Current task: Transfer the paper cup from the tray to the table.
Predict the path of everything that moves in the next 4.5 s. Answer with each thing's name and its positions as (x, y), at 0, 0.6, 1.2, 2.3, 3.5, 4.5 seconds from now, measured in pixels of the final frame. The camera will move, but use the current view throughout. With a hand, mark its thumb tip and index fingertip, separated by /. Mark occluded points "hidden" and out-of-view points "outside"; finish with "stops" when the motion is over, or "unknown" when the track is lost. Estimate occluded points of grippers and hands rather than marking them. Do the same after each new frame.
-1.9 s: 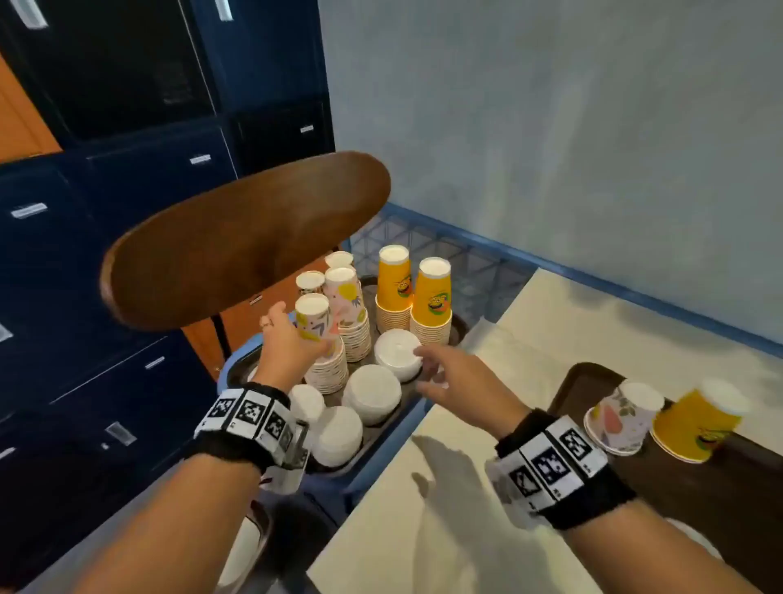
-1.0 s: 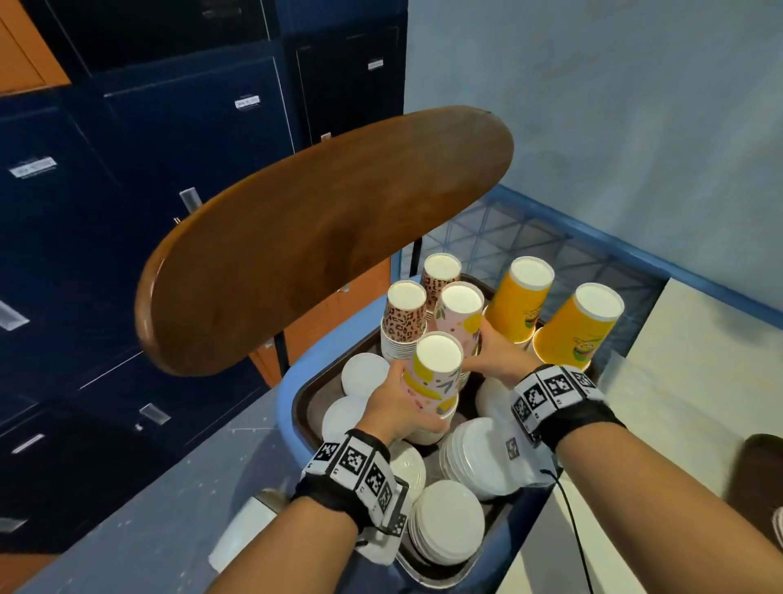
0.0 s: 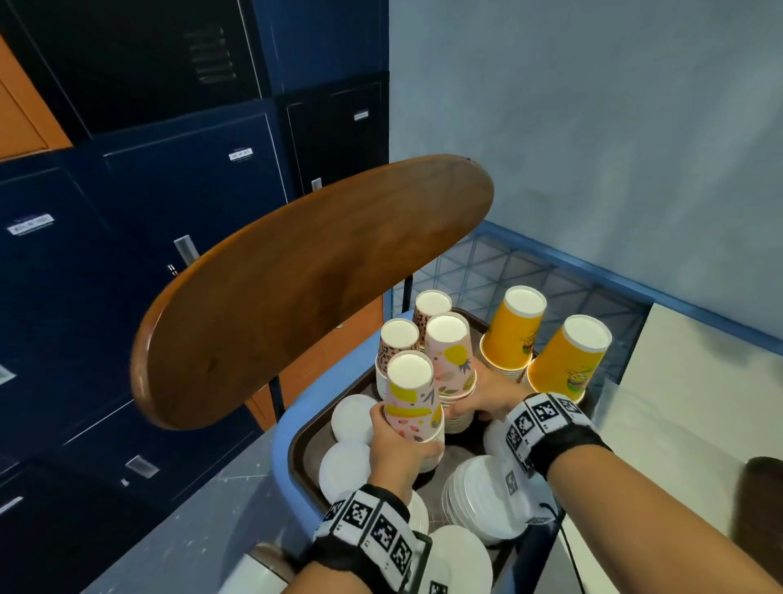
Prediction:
pink floral paper cup stack: (412, 402) (428, 367) (692, 452) outside outside outside
pink floral paper cup stack: (451, 363) (501, 321) outside hidden hidden hidden
left hand: (445, 443)/(398, 398) (473, 422)/(425, 349) outside outside outside (538, 358)/(496, 307)
right hand: (440, 417)/(428, 371) (468, 387)/(486, 319) outside outside outside (532, 390)/(565, 360)

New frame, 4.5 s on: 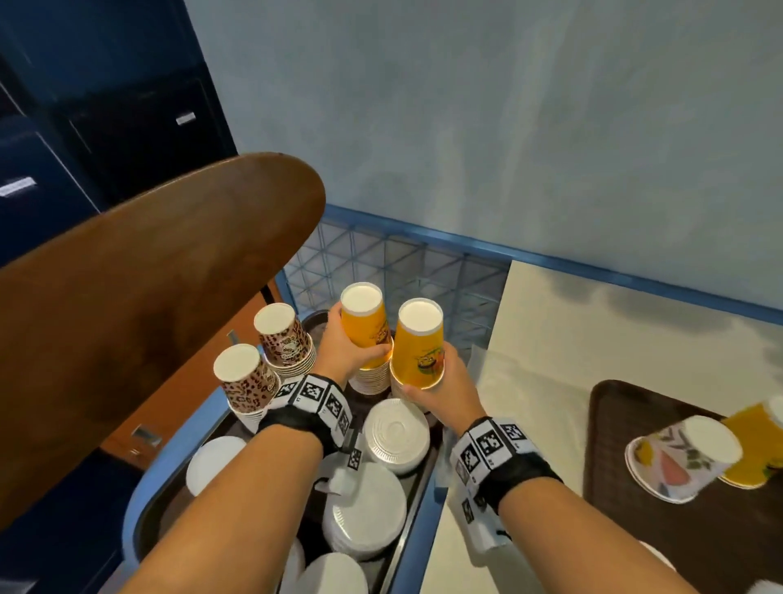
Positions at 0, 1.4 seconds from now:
yellow paper cup stack: (366, 333) (549, 365)
yellow paper cup stack: (418, 347) (672, 407)
left hand: (394, 349)/(349, 305) (606, 449)/(569, 371)
right hand: (389, 385)/(423, 342) (614, 483)/(651, 389)

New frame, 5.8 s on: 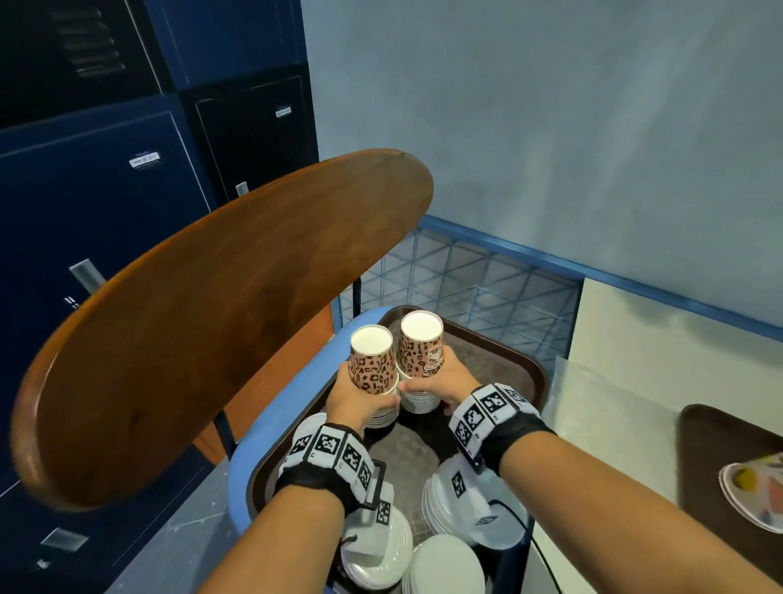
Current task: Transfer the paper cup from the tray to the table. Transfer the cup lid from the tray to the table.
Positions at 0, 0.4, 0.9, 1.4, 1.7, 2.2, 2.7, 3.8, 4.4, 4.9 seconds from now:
leopard print paper cup stack: (373, 370) (425, 322) outside outside outside outside outside stops
leopard print paper cup stack: (420, 356) (490, 316) outside outside outside outside outside stops
medium white lid stack: (378, 547) (378, 547) (378, 547) hidden hidden hidden hidden (379, 557) (383, 565) outside
medium white lid stack: (444, 568) (444, 568) (444, 568) hidden hidden hidden hidden (439, 586) outside outside
left hand: (404, 402)/(366, 367) (471, 377)/(427, 312) outside outside outside outside outside (380, 580)/(393, 504) (373, 591)/(401, 510) outside/(579, 554)
right hand: (391, 393)/(413, 354) (464, 364)/(491, 314) outside outside outside outside unknown

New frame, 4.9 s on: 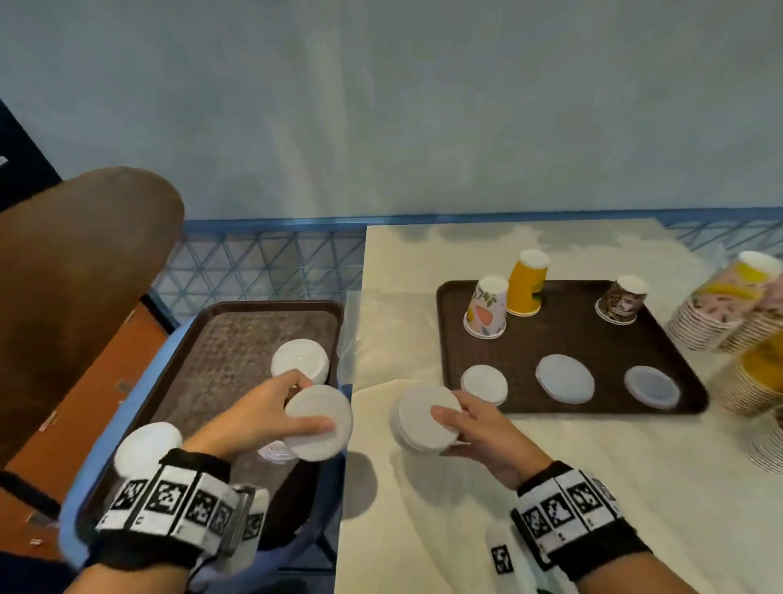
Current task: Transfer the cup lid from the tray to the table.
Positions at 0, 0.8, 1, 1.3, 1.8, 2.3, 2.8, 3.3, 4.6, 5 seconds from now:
medium white lid stack: (317, 423) (669, 433) (671, 444) (661, 446) (653, 442) stops
medium white lid stack: (425, 419) (736, 443) (724, 451) stops
large white lid stack: (276, 449) (276, 449) (276, 449) (276, 449) (276, 449) (276, 449) (297, 430) (283, 437) (513, 447) (515, 436)
large white lid stack: (300, 361) (300, 361) (300, 361) (300, 361) (300, 361) (300, 361) (296, 370) (302, 369) (575, 448) (579, 442)
left hand: (350, 427)/(323, 400) (650, 419)/(622, 414) (657, 431)/(624, 420) (661, 435)/(623, 426) (589, 397)/(566, 377) (321, 379)/(264, 374) (305, 420)/(255, 412) (292, 422)/(262, 425) (507, 427)/(476, 425) (486, 404)/(457, 384)
right hand: (434, 407)/(430, 399) (745, 437)/(733, 431) (730, 448)/(715, 443) (724, 450)/(726, 451) (714, 417)/(742, 405) (374, 370)/(373, 342) (282, 375)/(299, 334) (286, 371)/(312, 341) (589, 436)/(587, 414) (569, 403)/(567, 366)

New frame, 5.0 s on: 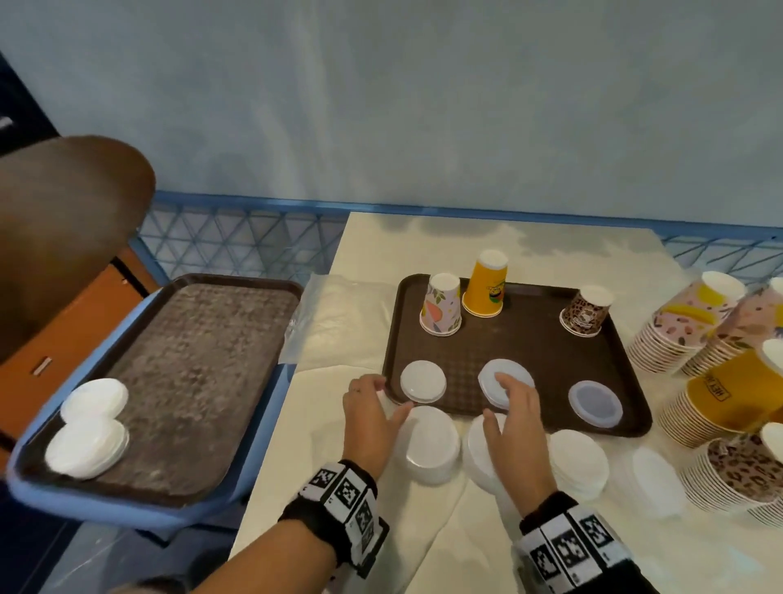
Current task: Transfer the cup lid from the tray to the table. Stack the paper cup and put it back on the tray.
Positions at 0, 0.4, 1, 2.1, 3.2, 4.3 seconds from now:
small white lid stack: (87, 446) (87, 446) (98, 446) (239, 366) (589, 539) hidden
small white lid stack: (94, 400) (94, 400) (90, 403) (307, 342) (638, 544) hidden
left hand: (405, 398)/(381, 376) (154, 373)/(127, 370) (105, 441)/(71, 442) (236, 351)/(240, 355) (592, 521)/(573, 525) (770, 504)/(706, 424)
right hand: (482, 408)/(488, 371) (251, 366)/(245, 340) (84, 405)/(100, 376) (305, 332)/(318, 316) (646, 536)/(646, 518) (756, 508)/outside

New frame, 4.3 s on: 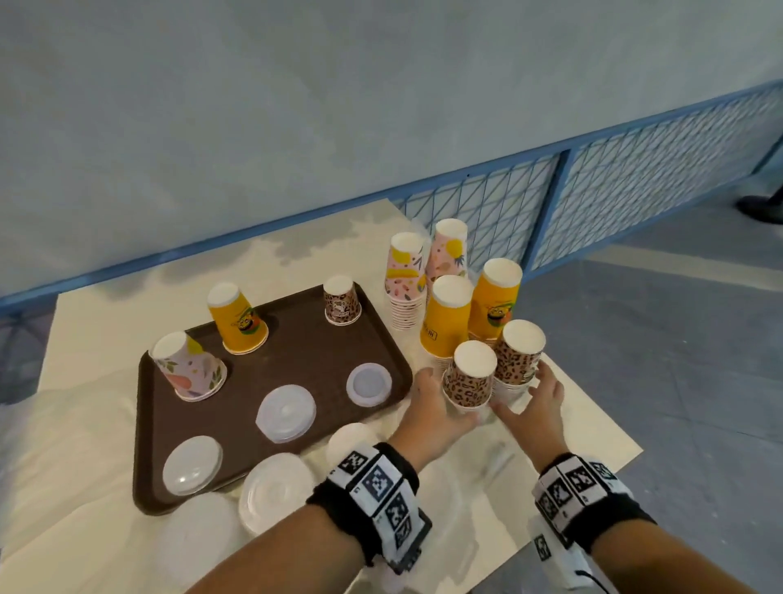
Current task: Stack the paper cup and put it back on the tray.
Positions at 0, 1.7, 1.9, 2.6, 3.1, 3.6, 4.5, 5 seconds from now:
leopard print paper cup stack: (469, 378) (336, 257) (340, 262) (337, 299) stops
leopard print paper cup stack: (516, 358) (473, 323) (490, 332) hidden hidden hidden (327, 236) (327, 236)
left hand: (477, 412)/(432, 366) (366, 278)/(333, 240) (361, 277)/(333, 247) unknown
right hand: (489, 407)/(534, 365) (432, 383)/(469, 314) (444, 388)/(486, 317) unknown

